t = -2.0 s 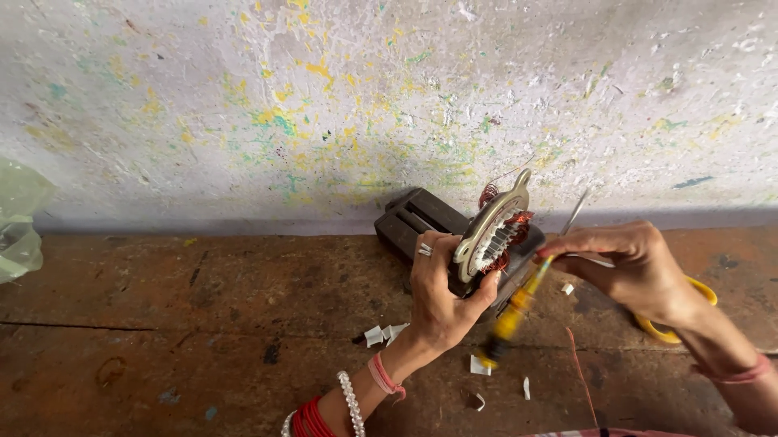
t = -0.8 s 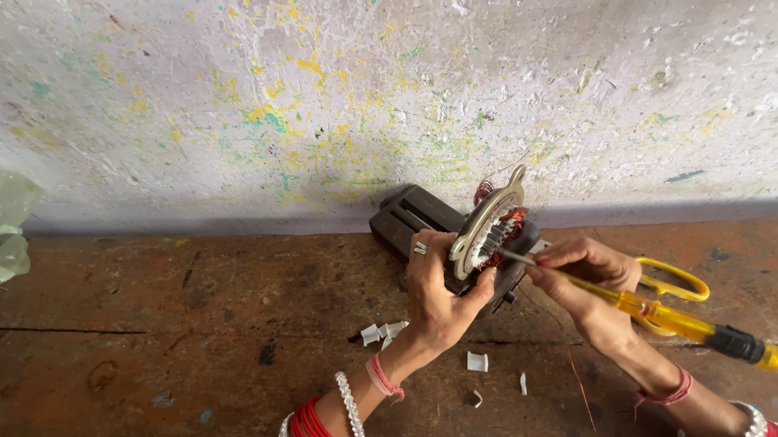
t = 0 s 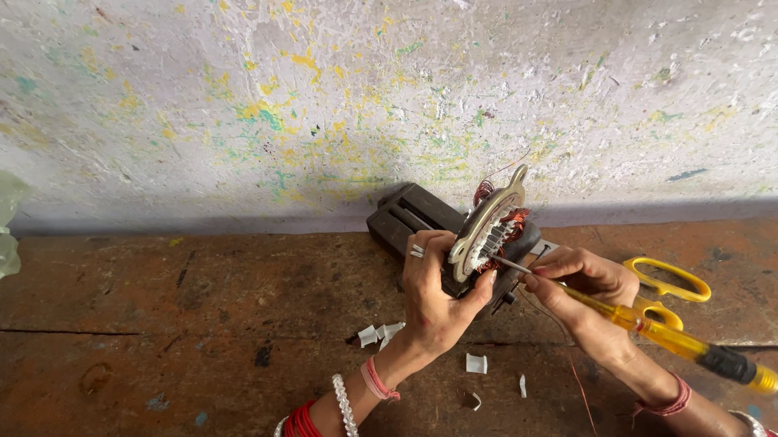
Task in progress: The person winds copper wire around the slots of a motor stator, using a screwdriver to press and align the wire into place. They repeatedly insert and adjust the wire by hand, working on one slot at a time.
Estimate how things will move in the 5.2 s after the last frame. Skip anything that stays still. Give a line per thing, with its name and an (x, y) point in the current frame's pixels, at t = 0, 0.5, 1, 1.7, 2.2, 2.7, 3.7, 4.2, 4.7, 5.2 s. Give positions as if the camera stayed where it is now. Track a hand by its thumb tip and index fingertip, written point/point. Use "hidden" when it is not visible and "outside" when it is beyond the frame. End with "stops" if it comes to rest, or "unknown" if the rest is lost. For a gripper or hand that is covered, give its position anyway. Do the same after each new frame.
yellow-handled screwdriver: (644, 325) (645, 336) (642, 326) (631, 340) (631, 340) (626, 341) (614, 351) (602, 357) (607, 351) (606, 348)
right hand: (536, 279)/(539, 276) (542, 275)/(543, 279) (536, 275)/(541, 278) (531, 282)/(532, 281) (535, 281)/(532, 281) (531, 280)/(527, 279) (523, 285)/(522, 289) (511, 282)/(524, 287) (511, 278)/(520, 285) (518, 273)/(519, 282)

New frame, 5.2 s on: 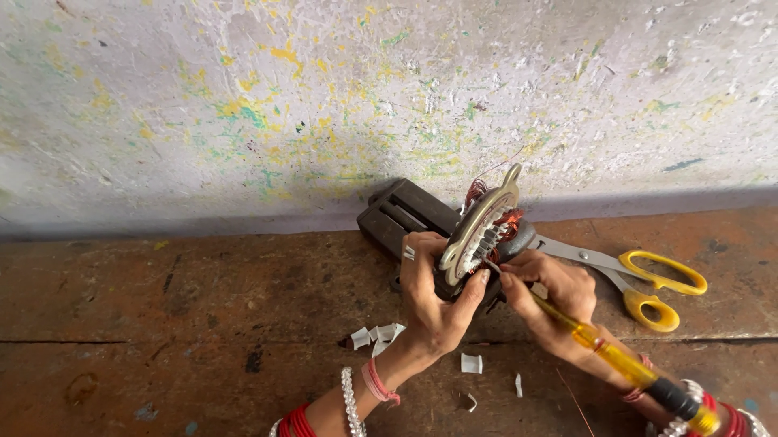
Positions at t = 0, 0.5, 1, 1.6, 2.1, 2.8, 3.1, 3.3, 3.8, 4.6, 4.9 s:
yellow-handled screwdriver: (603, 346) (643, 319) (637, 319) (636, 317) (637, 318) (629, 328) (631, 317) (632, 311) (641, 288) (646, 291) (626, 323)
right hand: (513, 270)/(514, 279) (544, 265)/(539, 276) (533, 270)/(531, 279) (535, 270)/(530, 277) (535, 270)/(530, 278) (525, 278)/(522, 277) (511, 274)/(504, 261) (505, 271)/(499, 258) (520, 267)/(516, 265) (512, 263)/(516, 271) (501, 273)/(504, 274)

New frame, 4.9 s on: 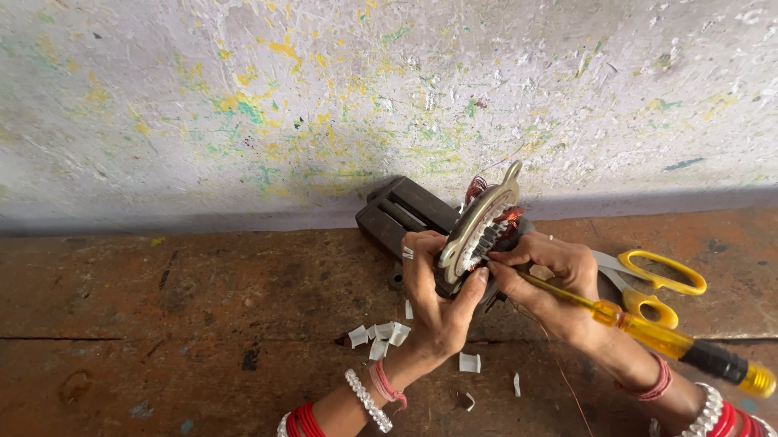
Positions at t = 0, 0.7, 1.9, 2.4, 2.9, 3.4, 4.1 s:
yellow-handled screwdriver: (626, 322) (624, 321) (598, 340) (600, 340) (601, 334) (602, 331) (647, 333)
right hand: (501, 271)/(504, 272) (507, 268)/(507, 268) (520, 276)/(540, 290) (519, 276)/(529, 282) (508, 281)/(519, 265) (511, 281)/(513, 264) (531, 287)/(531, 295)

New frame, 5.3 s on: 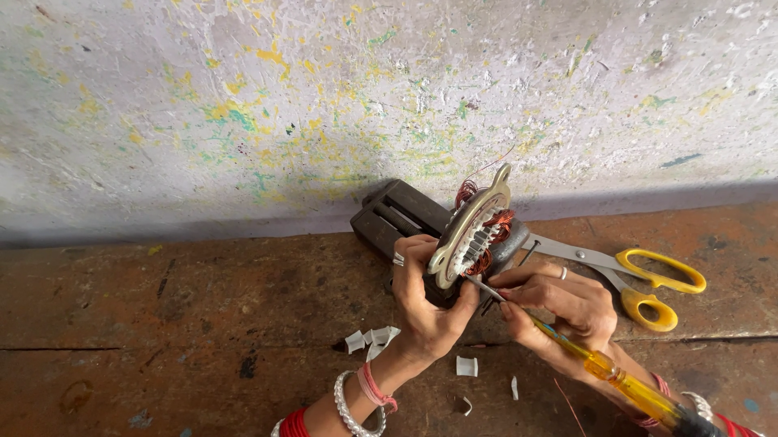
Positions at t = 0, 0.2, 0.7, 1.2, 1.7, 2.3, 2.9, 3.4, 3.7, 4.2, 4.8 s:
yellow-handled screwdriver: (605, 370) (610, 363) (639, 343) (626, 340) (577, 374) (573, 384) (590, 344) (593, 327) (582, 334) (573, 349) (577, 293)
right hand: (506, 304)/(511, 302) (508, 302)/(515, 305) (532, 279)/(534, 294) (518, 282)/(519, 300) (491, 290)/(501, 297) (486, 297)/(496, 292) (481, 284)/(491, 281) (500, 280)/(503, 289) (493, 286)/(497, 292) (495, 295)/(498, 291) (573, 236)/(555, 223)

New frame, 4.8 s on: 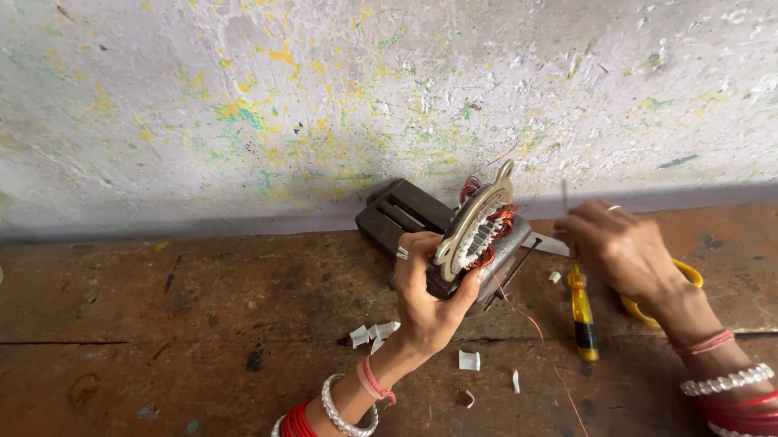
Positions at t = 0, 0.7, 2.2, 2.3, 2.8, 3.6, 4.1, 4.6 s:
yellow-handled screwdriver: (577, 286) (517, 317) stops
copper wire strand: (556, 369) (556, 369) (586, 419) (582, 417) (595, 406) (616, 387) (596, 394) (588, 395)
left hand: (478, 272)/(454, 249) (474, 271)/(450, 251) (475, 268)/(450, 247) (475, 268)/(435, 231) (474, 271)/(435, 239) (478, 273)/(444, 244) (479, 274)/(442, 243) (464, 289)/(445, 243)
right hand: (573, 232)/(555, 219) (513, 293)/(512, 268) (498, 329)/(489, 247) (501, 329)/(497, 248) (586, 339)/(546, 310) (511, 250)/(495, 249) (479, 240)/(480, 235) (479, 242)/(482, 239)

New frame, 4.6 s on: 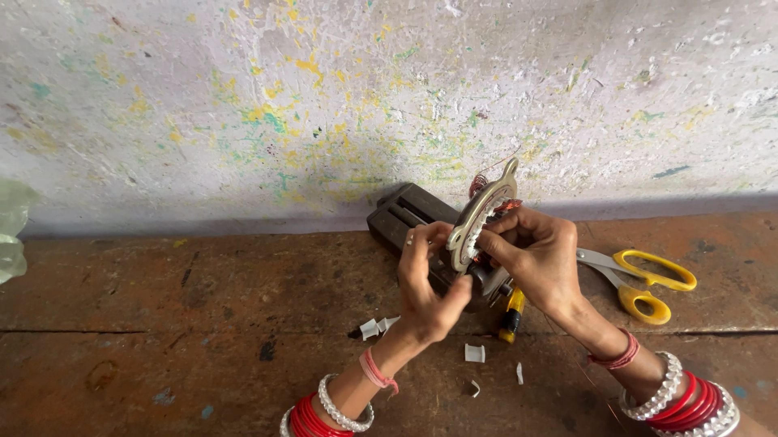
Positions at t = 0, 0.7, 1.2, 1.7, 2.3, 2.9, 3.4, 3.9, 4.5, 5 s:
copper wire strand: (583, 370) (493, 225) (593, 390) (592, 391) (510, 211) (515, 215) (516, 219) (511, 234) (503, 239) (511, 237)
left hand: (470, 275)/(453, 234) (468, 233)/(471, 231) (471, 236)/(477, 231) (468, 235)/(472, 233) (464, 225)/(468, 228) (462, 226)/(466, 230) (460, 227)/(465, 227) (465, 230)/(464, 232) stops
right hand: (484, 234)/(486, 232) (491, 227)/(491, 233) (487, 235)/(484, 226) (535, 291)/(527, 276) (526, 215)/(524, 221) (519, 227)/(513, 222) (501, 246)/(501, 230) (499, 260)/(497, 247) stops

